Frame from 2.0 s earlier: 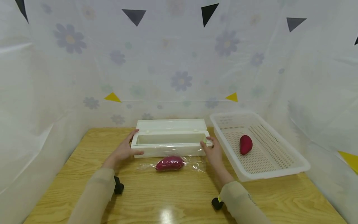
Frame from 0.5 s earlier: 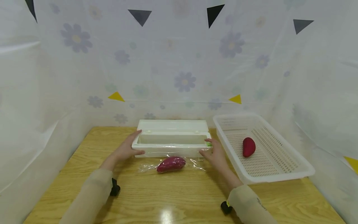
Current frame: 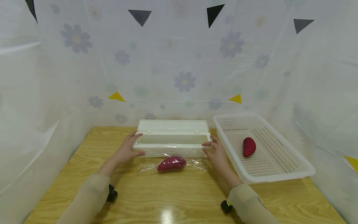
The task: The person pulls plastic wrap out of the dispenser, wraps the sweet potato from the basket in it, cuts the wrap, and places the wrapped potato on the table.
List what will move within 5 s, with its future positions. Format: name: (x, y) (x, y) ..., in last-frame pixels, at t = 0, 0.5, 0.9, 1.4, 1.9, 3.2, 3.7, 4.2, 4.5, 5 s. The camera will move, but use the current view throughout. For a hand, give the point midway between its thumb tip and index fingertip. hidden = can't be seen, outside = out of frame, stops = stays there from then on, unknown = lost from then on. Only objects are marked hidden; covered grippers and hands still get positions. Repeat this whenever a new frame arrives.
purple sweet potato: (172, 164) (172, 164) (172, 164) (172, 164) (172, 164) (175, 179) (175, 174) (174, 171) (174, 170) (177, 174)
cut sheet of clear plastic wrap: (172, 162) (172, 162) (173, 164) (174, 168) (175, 170) (175, 181) (175, 176) (175, 173) (175, 172) (177, 175)
left hand: (145, 144) (144, 152) (145, 160) (145, 170) (145, 178) (177, 180) (176, 175) (176, 172) (175, 172) (178, 177)
right hand: (204, 148) (205, 151) (207, 152) (211, 159) (211, 151) (182, 179) (180, 175) (180, 172) (180, 171) (179, 174)

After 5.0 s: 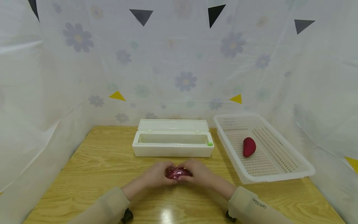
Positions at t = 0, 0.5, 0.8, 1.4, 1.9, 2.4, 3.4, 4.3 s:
cut sheet of clear plastic wrap: (177, 174) (175, 178) (171, 179) (171, 178) (174, 175) (174, 173) (178, 174) (178, 172)
left hand: (179, 176) (175, 178) (161, 182) (153, 180) (165, 176) (168, 170) (176, 172) (176, 171)

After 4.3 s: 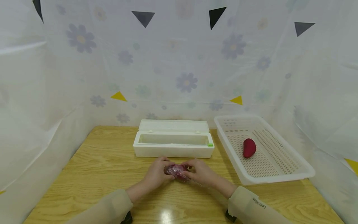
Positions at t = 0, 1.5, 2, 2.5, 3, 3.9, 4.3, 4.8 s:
right hand: (182, 170) (188, 167) (206, 166) (206, 174) (204, 170) (188, 167) (185, 166) (179, 171)

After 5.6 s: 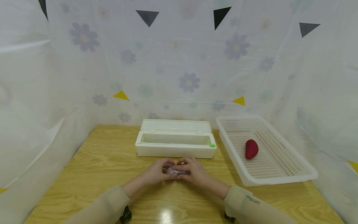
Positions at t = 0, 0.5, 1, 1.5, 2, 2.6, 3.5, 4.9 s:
purple sweet potato: (177, 171) (178, 171) (179, 171) (181, 171) (183, 174) (184, 171) (139, 146) (118, 144)
cut sheet of clear plastic wrap: (176, 172) (178, 171) (179, 171) (181, 171) (183, 173) (184, 171) (141, 146) (120, 144)
left hand: (177, 170) (177, 170) (177, 171) (180, 170) (183, 168) (183, 171) (140, 147) (118, 144)
right hand: (176, 173) (186, 168) (187, 169) (185, 171) (186, 172) (191, 168) (212, 151) (205, 145)

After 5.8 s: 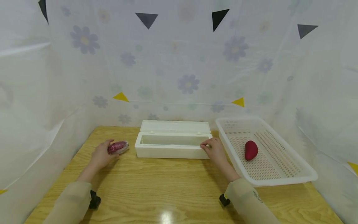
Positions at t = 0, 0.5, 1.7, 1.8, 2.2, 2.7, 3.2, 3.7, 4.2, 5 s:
clear plastic wrap on a roll: (175, 141) (175, 142) (175, 142) (175, 142) (184, 141) (190, 141) (181, 140) (175, 140) stops
left hand: (118, 147) (140, 138) (168, 142) (171, 142) (183, 140) (189, 140) (180, 140) (165, 140) (155, 139) (153, 140)
right hand: (202, 146) (203, 145) (199, 143) (199, 143) (199, 141) (198, 141) (198, 140) (198, 140) (199, 140) (202, 141)

